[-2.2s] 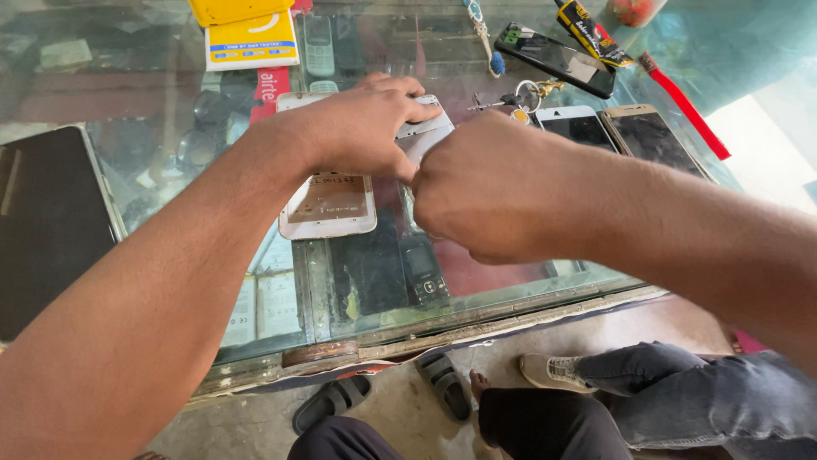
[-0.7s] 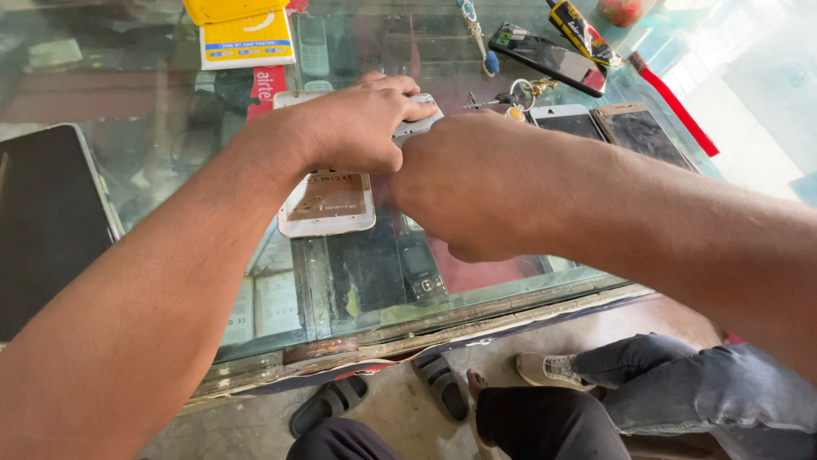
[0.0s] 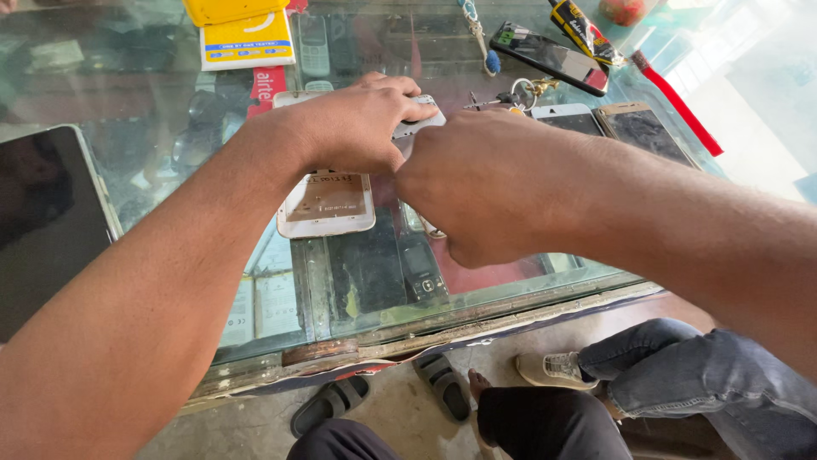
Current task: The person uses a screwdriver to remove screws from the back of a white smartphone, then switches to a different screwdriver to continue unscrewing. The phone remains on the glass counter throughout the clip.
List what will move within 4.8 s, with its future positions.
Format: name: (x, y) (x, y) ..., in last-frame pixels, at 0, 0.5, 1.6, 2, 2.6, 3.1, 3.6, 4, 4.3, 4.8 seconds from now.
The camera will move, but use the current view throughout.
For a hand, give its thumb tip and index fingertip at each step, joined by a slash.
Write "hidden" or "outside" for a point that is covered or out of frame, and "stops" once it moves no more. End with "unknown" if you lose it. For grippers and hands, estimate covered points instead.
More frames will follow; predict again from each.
green-tipped metal screwdriver: hidden hidden (482, 182) (549, 181) (512, 202) (486, 189) (490, 200) (511, 201) (493, 189) (495, 206)
left hand: (390, 164)/(434, 109) (397, 190)/(436, 112) (416, 196)/(426, 109) (415, 201)/(425, 110) stops
right hand: (457, 229)/(458, 216) (428, 228)/(391, 184) (482, 198)/(461, 176) (545, 196)/(552, 173) (506, 213)/(510, 189) (487, 196)/(489, 185) (498, 209)/(495, 200) (529, 201)/(527, 205) (503, 198)/(494, 186) (505, 212)/(502, 208)

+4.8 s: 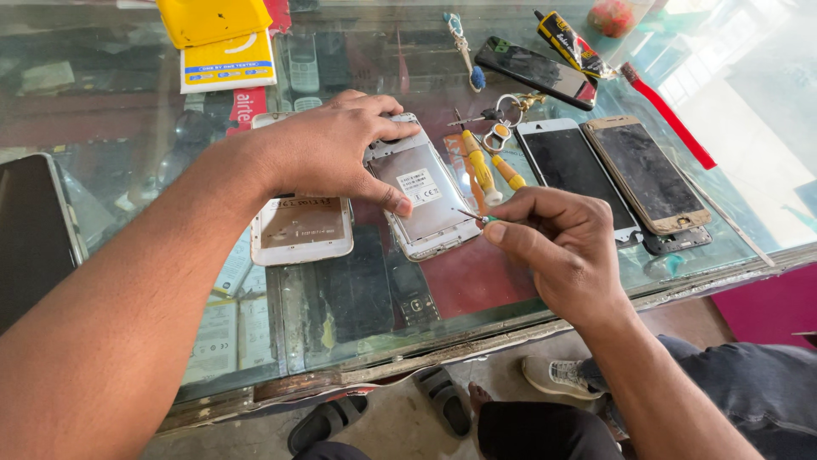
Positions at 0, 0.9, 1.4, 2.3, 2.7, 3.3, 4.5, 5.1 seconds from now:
green-tipped metal screwdriver: (485, 222) (494, 213) hidden hidden hidden hidden (466, 213) (523, 241)
right hand: (496, 229)/(493, 225) (472, 230)/(467, 217) (463, 210)/(483, 206) (456, 214)/(498, 203) (490, 224)/(498, 213) (445, 254)/(438, 219) (505, 219)/(495, 205) (523, 244)/(517, 234)

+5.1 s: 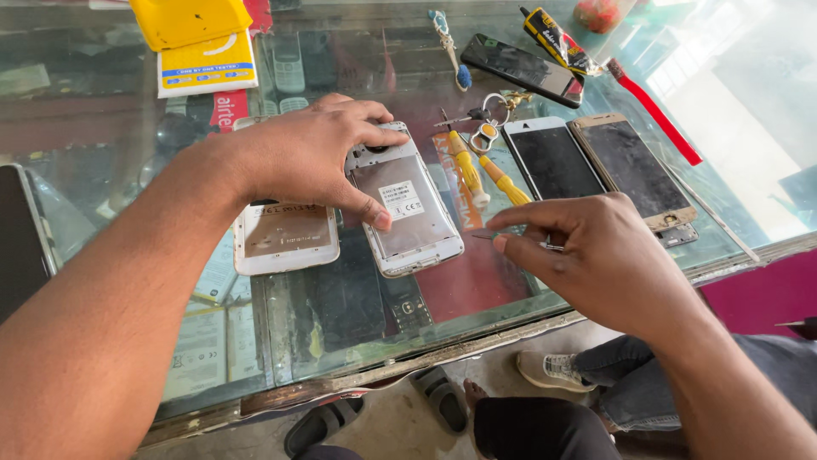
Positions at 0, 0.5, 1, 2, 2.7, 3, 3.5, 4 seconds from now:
green-tipped metal screwdriver: (513, 239) (508, 228) hidden hidden (527, 207) (484, 236) (470, 185) (486, 221)
right hand: (513, 243)/(508, 233) (486, 239)/(487, 229) (481, 215)/(499, 211) (460, 226)/(513, 210) (526, 225)/(518, 196) (474, 240)/(487, 230) (490, 185)/(497, 171) (485, 191)/(493, 169)

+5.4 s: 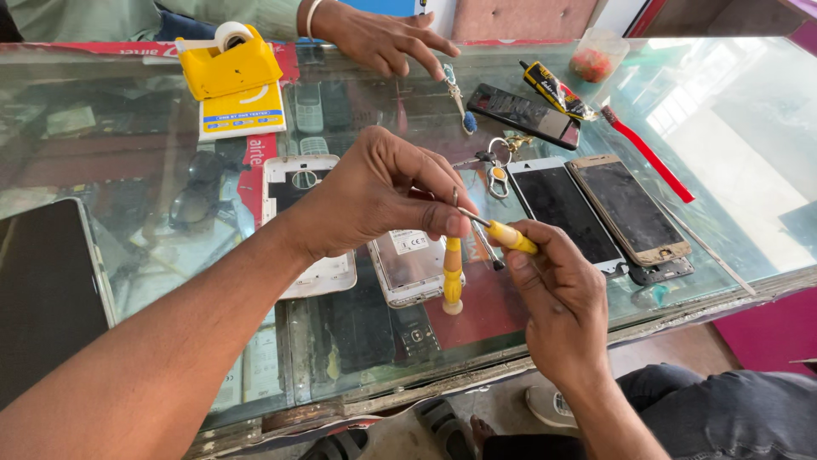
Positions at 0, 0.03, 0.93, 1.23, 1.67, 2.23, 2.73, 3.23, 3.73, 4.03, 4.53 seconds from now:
yellow screwdriver with dark shaft: (509, 236) (510, 239) (496, 253) (489, 254) (487, 259) (488, 261) (502, 237) (440, 155) (483, 222) (507, 241) (533, 255)
yellow screwdriver with thin silver shaft: (452, 264) (453, 267) (460, 281) (463, 279) (460, 277) (457, 278) (478, 271) (530, 239) (498, 222) stops
left hand: (460, 232)/(470, 214) (460, 237)/(470, 216) (468, 244)/(488, 220) (468, 242)/(486, 220) (467, 247)/(485, 227) (465, 247)/(485, 231) (465, 205)/(474, 192) (397, 96)/(402, 101) (426, 144)/(423, 147) (447, 195)/(430, 191) (408, 162)/(404, 147)
right hand: (511, 247)/(505, 228) (510, 248)/(504, 228) (495, 268)/(485, 240) (488, 272)/(482, 245) (472, 277)/(489, 253) (469, 281)/(494, 258) (486, 287)/(510, 271) (513, 260)/(533, 253) (523, 228)/(526, 200) (492, 254)/(489, 209) (526, 263)/(525, 249)

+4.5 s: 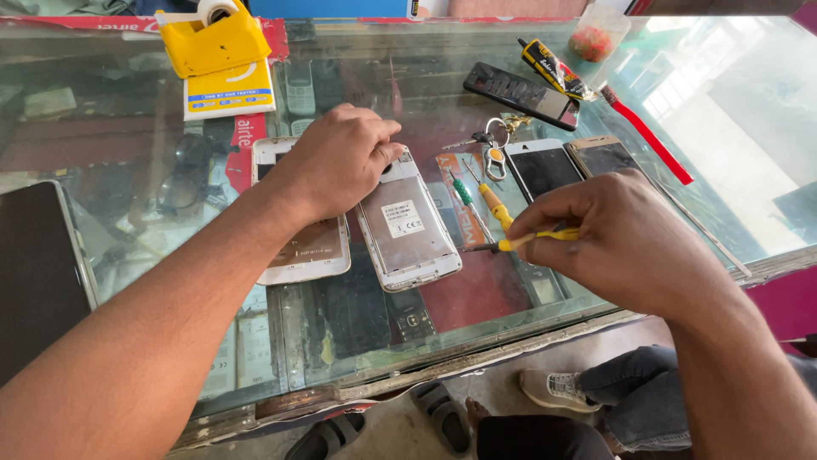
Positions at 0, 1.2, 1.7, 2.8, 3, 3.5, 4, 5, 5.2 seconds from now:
yellow screwdriver with dark shaft: (530, 239) hidden (472, 242) (466, 245) (472, 239) (464, 247) (464, 246) (476, 237) (474, 240)
left hand: (403, 144)/(399, 129) (399, 153)/(393, 160) (400, 152)/(393, 160) (396, 153)/(397, 151) (397, 152)/(397, 151) (398, 151)/(393, 157) stops
right hand: (523, 247)/(522, 232) (491, 242)/(494, 233) (495, 231)/(517, 209) (480, 232)/(509, 210) (494, 236)/(485, 216) (483, 232)/(501, 219) (488, 229)/(478, 205) (471, 222)/(524, 210) (487, 223)/(529, 211)

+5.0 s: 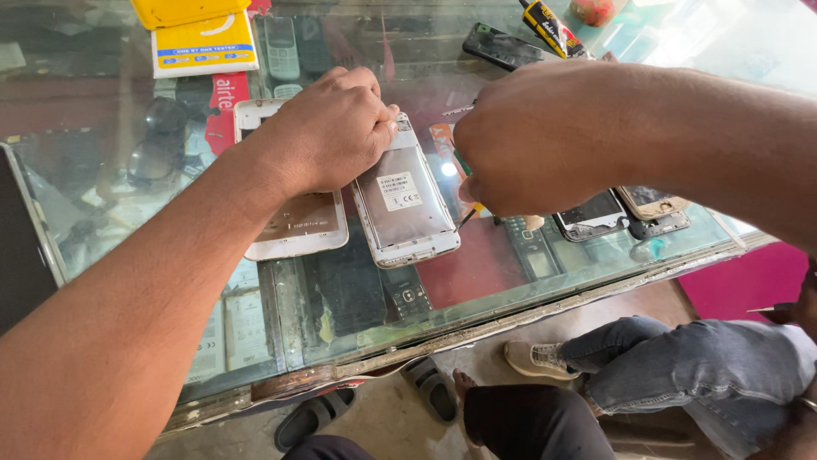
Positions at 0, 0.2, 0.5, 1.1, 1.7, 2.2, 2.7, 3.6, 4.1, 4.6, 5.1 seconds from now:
yellow screwdriver with dark shaft: (475, 210) (473, 213) (470, 215) (466, 220) hidden hidden hidden hidden (490, 180) (562, 194) (561, 184)
left hand: (392, 119)/(378, 129) (389, 120)/(383, 130) (387, 122)/(382, 128) (391, 125)/(385, 131) (380, 123)/(387, 122) (388, 118)/(382, 126) (385, 119)/(384, 124) (384, 120)/(382, 127) (386, 118)/(383, 126) (383, 126)/(382, 133) (368, 105)/(383, 97)
right hand: (470, 194)/(525, 182) (486, 195)/(529, 182) (511, 220)/(540, 213) (515, 203)/(533, 197) (501, 242)/(531, 234) (507, 208)/(542, 192) (492, 210)/(501, 183) (500, 190)/(463, 147) (540, 199)/(525, 162) (571, 209)/(579, 191) (567, 197)/(587, 193)

